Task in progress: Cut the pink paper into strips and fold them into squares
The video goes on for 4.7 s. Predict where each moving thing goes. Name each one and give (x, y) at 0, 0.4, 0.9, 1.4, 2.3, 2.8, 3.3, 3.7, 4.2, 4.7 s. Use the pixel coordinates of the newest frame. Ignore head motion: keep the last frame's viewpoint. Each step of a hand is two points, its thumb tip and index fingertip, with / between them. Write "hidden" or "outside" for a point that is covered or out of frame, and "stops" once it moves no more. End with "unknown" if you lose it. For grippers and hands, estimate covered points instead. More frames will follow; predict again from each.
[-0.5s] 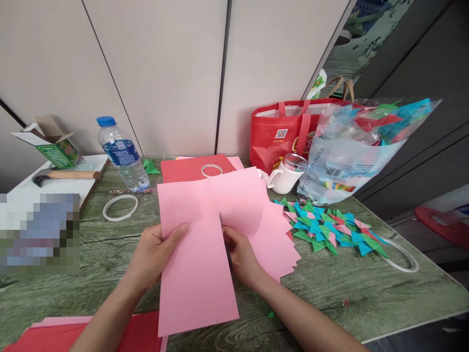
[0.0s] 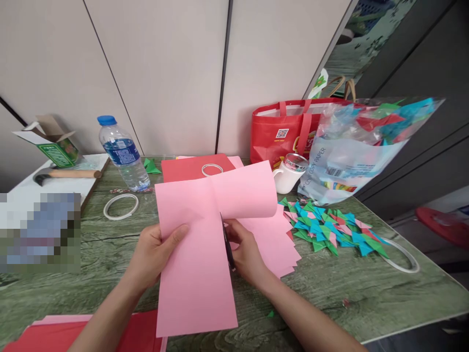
pink paper sheet: (198, 246) (199, 248) (199, 250) (200, 250) (199, 251) (200, 255) (202, 258) (201, 260) stops
left hand: (189, 228)/(185, 239) (191, 228)/(187, 239) (190, 230)/(184, 244) (190, 231)/(184, 245) (192, 231)/(185, 247) (193, 233)/(187, 247) (196, 235)/(190, 252) stops
right hand: (214, 247)/(214, 226) (209, 254)/(210, 241) (207, 255)/(209, 240) (207, 255)/(211, 245) (211, 252)/(217, 248) (212, 249)/(214, 244) (213, 247)/(215, 236) (213, 247)/(215, 237) (213, 249)/(216, 239) (216, 245)/(219, 243)

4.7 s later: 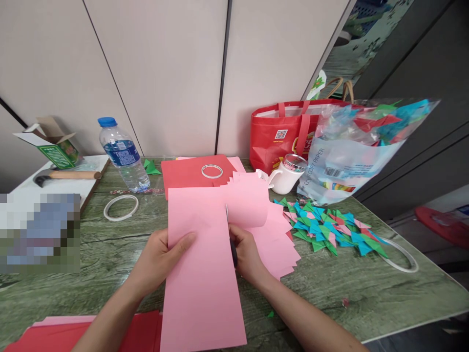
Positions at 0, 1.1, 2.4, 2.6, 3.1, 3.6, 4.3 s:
black-handled scissors: (232, 242) (233, 243) (235, 242) (237, 240) (237, 242) (237, 241) (238, 229)
pink paper sheet: (203, 262) (201, 264) (200, 266) (202, 268) (203, 269) (203, 269) (207, 273)
left hand: (197, 237)/(193, 252) (199, 239)/(196, 255) (201, 241)/(197, 256) (203, 244)/(199, 257) (203, 246)/(202, 258) (203, 246)/(202, 258) (206, 255)/(207, 262)
right hand: (216, 245)/(219, 243) (215, 244)/(220, 239) (219, 243)/(221, 238) (219, 241)/(220, 231) stops

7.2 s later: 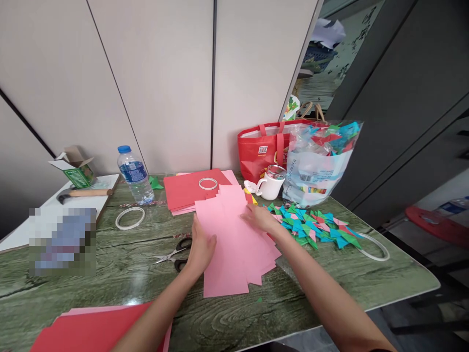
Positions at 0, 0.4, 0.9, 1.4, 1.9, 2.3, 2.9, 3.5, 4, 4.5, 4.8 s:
pink paper sheet: (218, 229) (225, 238) hidden hidden hidden hidden hidden hidden hidden hidden hidden
stack of pink and red paper strips: (239, 242) (232, 249) (231, 246) (228, 244) (226, 248) (227, 243) (226, 251) (214, 248) (216, 245) (224, 241) (215, 235)
left hand: (214, 236)/(202, 213) (220, 249)/(212, 226) (221, 250)/(214, 234) (220, 245)/(214, 232) (216, 244)/(212, 229) (213, 235)/(206, 219) (212, 227)/(212, 223) (207, 229)/(207, 225) (206, 226)/(205, 223) (215, 234)/(215, 227) (207, 226)/(206, 223)
right hand: (240, 219)/(244, 212) (254, 213)/(254, 206) (257, 224)/(251, 217) (239, 220)/(243, 224) (236, 229)/(238, 221) (238, 236)/(238, 227) (239, 235)/(236, 225) (232, 220)/(228, 220) (236, 235)/(227, 225) (248, 207)/(239, 215) (228, 223)/(225, 213)

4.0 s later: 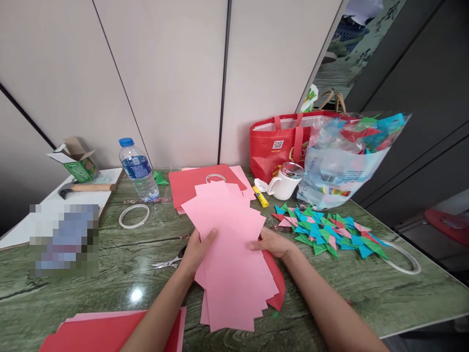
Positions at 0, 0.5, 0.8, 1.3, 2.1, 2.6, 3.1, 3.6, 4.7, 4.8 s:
stack of pink and red paper strips: (231, 256) (240, 255) (231, 251) (230, 251) (229, 251) (230, 240) (233, 251) (228, 252) (229, 201) (229, 181)
left hand: (217, 229)/(215, 225) (227, 239)/(225, 230) (217, 230)/(216, 225) (220, 232)/(217, 225) (210, 222)/(219, 230) (208, 226)/(207, 221) (211, 230)/(210, 236) (205, 224)/(208, 223) (228, 220)/(220, 199) (230, 214)/(221, 193)
right hand: (250, 241)/(239, 228) (262, 209)/(249, 215) (241, 227)/(236, 214) (240, 224)/(236, 212) (236, 231)/(232, 222) (241, 232)/(238, 211) (240, 232)/(236, 221) (237, 238)/(232, 220) (242, 219)/(253, 192) (242, 214)/(255, 187)

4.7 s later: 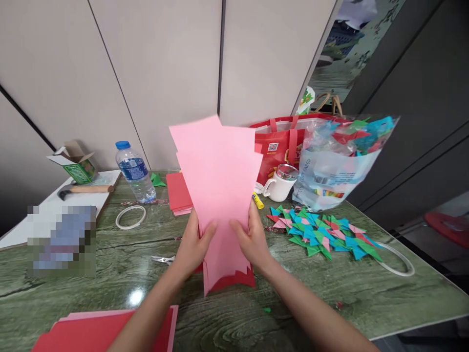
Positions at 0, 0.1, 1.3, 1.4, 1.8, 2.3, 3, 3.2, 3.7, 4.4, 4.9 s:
stack of pink and red paper strips: (221, 202) (221, 183) (220, 192) (220, 196) (219, 284) (215, 286) (224, 278) (227, 228) (215, 202) (211, 179) (206, 182)
left hand: (219, 221)/(212, 201) (221, 215)/(213, 195) (216, 201)/(202, 179) (214, 201)/(201, 181) (160, 202)/(198, 197) unknown
right hand: (233, 221)/(245, 194) (232, 216)/(246, 189) (237, 211)/(239, 184) (234, 212)/(237, 185) (228, 273)/(213, 249) (230, 288)/(213, 266) (235, 269)/(223, 255) (234, 229)/(232, 210) (231, 196)/(224, 179) (226, 179)/(237, 159) (216, 186)/(231, 160)

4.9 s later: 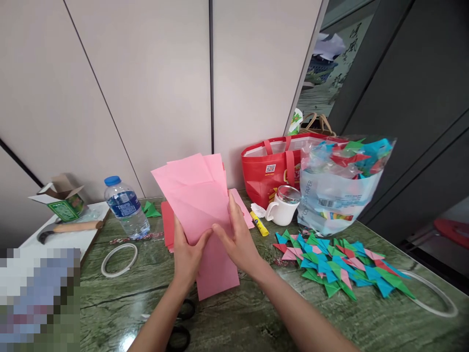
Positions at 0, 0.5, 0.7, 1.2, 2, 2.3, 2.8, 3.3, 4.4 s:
stack of pink and red paper strips: (205, 220) (205, 225) (203, 236) (207, 252) (222, 298) (220, 299) (222, 301) (221, 300) (231, 300)
left hand: (212, 230)/(185, 206) (213, 231)/(193, 204) (209, 229)/(204, 213) (195, 227)/(193, 211) (183, 224)/(193, 216) (185, 225)/(198, 216) (182, 225)/(200, 214) (187, 225)/(204, 218) (203, 231)/(214, 221)
right hand: (217, 225)/(231, 193) (205, 240)/(229, 198) (210, 233)/(224, 199) (222, 234)/(213, 213) (256, 265)/(219, 294) (244, 276)/(219, 296) (258, 286)/(214, 316) (239, 278)/(225, 278) (248, 303)/(234, 289)

